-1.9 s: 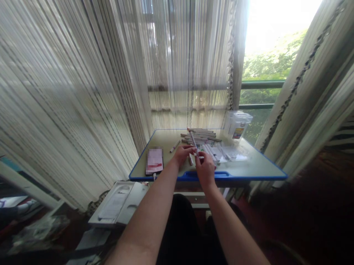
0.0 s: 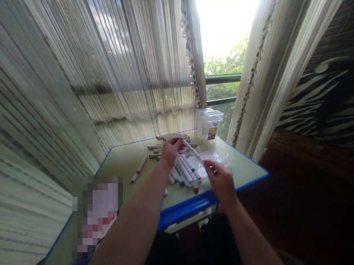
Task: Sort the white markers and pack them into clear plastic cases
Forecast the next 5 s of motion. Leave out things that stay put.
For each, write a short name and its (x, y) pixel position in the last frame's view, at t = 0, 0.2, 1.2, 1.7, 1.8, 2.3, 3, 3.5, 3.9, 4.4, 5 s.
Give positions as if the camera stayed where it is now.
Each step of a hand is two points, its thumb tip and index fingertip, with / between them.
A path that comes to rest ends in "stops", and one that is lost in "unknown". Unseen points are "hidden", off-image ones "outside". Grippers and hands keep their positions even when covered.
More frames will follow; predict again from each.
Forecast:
white marker with dark band: (193, 151) (194, 152) (194, 159) (191, 165) stops
left hand: (184, 138)/(183, 139) (184, 138)/(184, 139) (186, 141)/(186, 144) (185, 147)/(185, 153) (186, 148)/(186, 154) (187, 149)/(186, 152) (187, 151)/(185, 155) (184, 155)/(188, 155) stops
right hand: (207, 164)/(203, 163) (207, 165)/(203, 161) (203, 170)/(200, 168) (203, 172)/(200, 172) (203, 172)/(201, 172) (203, 171)/(200, 173) (202, 172)/(199, 174) (202, 172)/(199, 173) (202, 172)/(199, 174) (202, 173)/(198, 174) (200, 173)/(196, 172)

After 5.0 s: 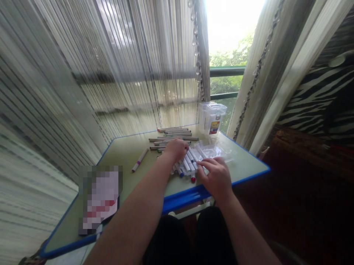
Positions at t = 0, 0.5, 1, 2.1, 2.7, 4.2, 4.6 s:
white marker with dark tip: (165, 182) (165, 182) (165, 182) (165, 182) (165, 182) (161, 177) (161, 176)
left hand: (186, 150)/(189, 151) (181, 145)/(183, 146) (176, 143)/(178, 144) (184, 148)/(191, 146) (179, 146)/(185, 142) (150, 166)/(154, 164) (150, 165)/(154, 163)
right hand: (200, 166)/(196, 165) (200, 164)/(197, 162) (200, 166)/(197, 165) (197, 169)/(193, 169) (197, 170)/(194, 168) (166, 185)/(164, 185) (163, 188)/(163, 188)

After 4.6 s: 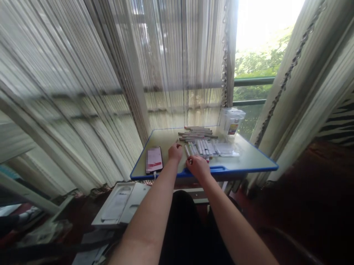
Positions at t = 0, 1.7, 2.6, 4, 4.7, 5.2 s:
right hand: (188, 160)/(187, 161) (191, 155)/(191, 159) (190, 157)/(189, 160) (191, 158)/(190, 157) (191, 158)/(189, 158) (196, 153)/(193, 156)

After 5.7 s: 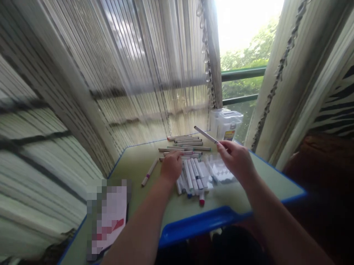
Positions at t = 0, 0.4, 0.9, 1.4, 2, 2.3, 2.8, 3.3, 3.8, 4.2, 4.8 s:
white marker with dark tip: (207, 136) (204, 145) (205, 147) (204, 148) (194, 156) (191, 154) (199, 157) (192, 156) (193, 161) (191, 165) (191, 160)
left hand: (178, 158)/(185, 156) (178, 163)/(186, 163) (177, 164)/(187, 163) (178, 164)/(187, 162) (178, 157)/(182, 155) (177, 156)/(184, 158) (183, 154)/(184, 153) (184, 153)/(185, 156) (188, 154)/(191, 153) stops
right hand: (218, 146)/(215, 147) (217, 152)/(214, 154) (216, 154)/(214, 156) (216, 154)/(214, 157) (209, 160)/(205, 158) (210, 159)/(205, 156) (212, 160)/(207, 156) (208, 162)/(206, 159) (199, 179)/(199, 168) (201, 184)/(199, 169) (197, 186)/(193, 182)

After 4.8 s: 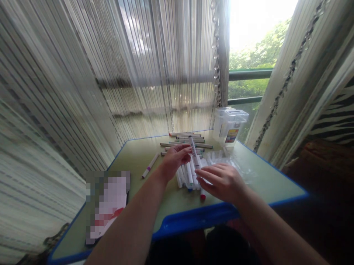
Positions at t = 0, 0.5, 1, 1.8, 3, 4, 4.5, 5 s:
white marker with dark tip: (195, 154) (202, 155) (214, 162) (207, 167) stops
left hand: (194, 148)/(195, 149) (201, 155)/(201, 152) (189, 155)/(196, 150) (199, 154)/(202, 150) (197, 156)/(202, 157) (198, 157)/(204, 156) stops
right hand: (200, 179)/(195, 175) (211, 176)/(202, 170) (220, 175)/(213, 170) (212, 180)/(207, 176) (212, 180)/(207, 180) (213, 179)/(208, 178) (215, 178)/(209, 177) (215, 178)/(209, 174)

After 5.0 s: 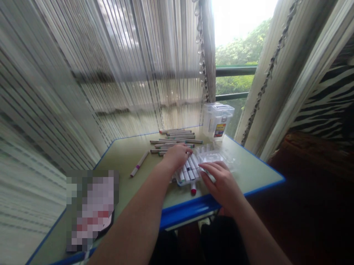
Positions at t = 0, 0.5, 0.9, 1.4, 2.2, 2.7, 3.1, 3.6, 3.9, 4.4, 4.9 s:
white marker with magenta band: (139, 164) (139, 164) (139, 164) (139, 164) (139, 164) (139, 164) (139, 164) (153, 163) (170, 153) (188, 168) (189, 173)
left hand: (188, 153)/(194, 153) (186, 153)/(193, 146) (173, 146)/(182, 142) (154, 165)/(159, 158) (178, 184)/(168, 164) (171, 178)/(168, 166) (159, 167)/(159, 165) (138, 173)/(143, 167) (161, 164)/(161, 160) (176, 174)/(176, 173) (175, 173)/(176, 178)
right hand: (203, 172)/(197, 168) (203, 173)/(199, 171) (207, 172)/(201, 168) (206, 172)/(201, 168) (204, 176)/(200, 170) (203, 179)/(197, 172) (205, 182)/(197, 173) (205, 183)/(197, 175) (204, 183)/(196, 174) (203, 177)/(202, 163) (204, 178)/(201, 171)

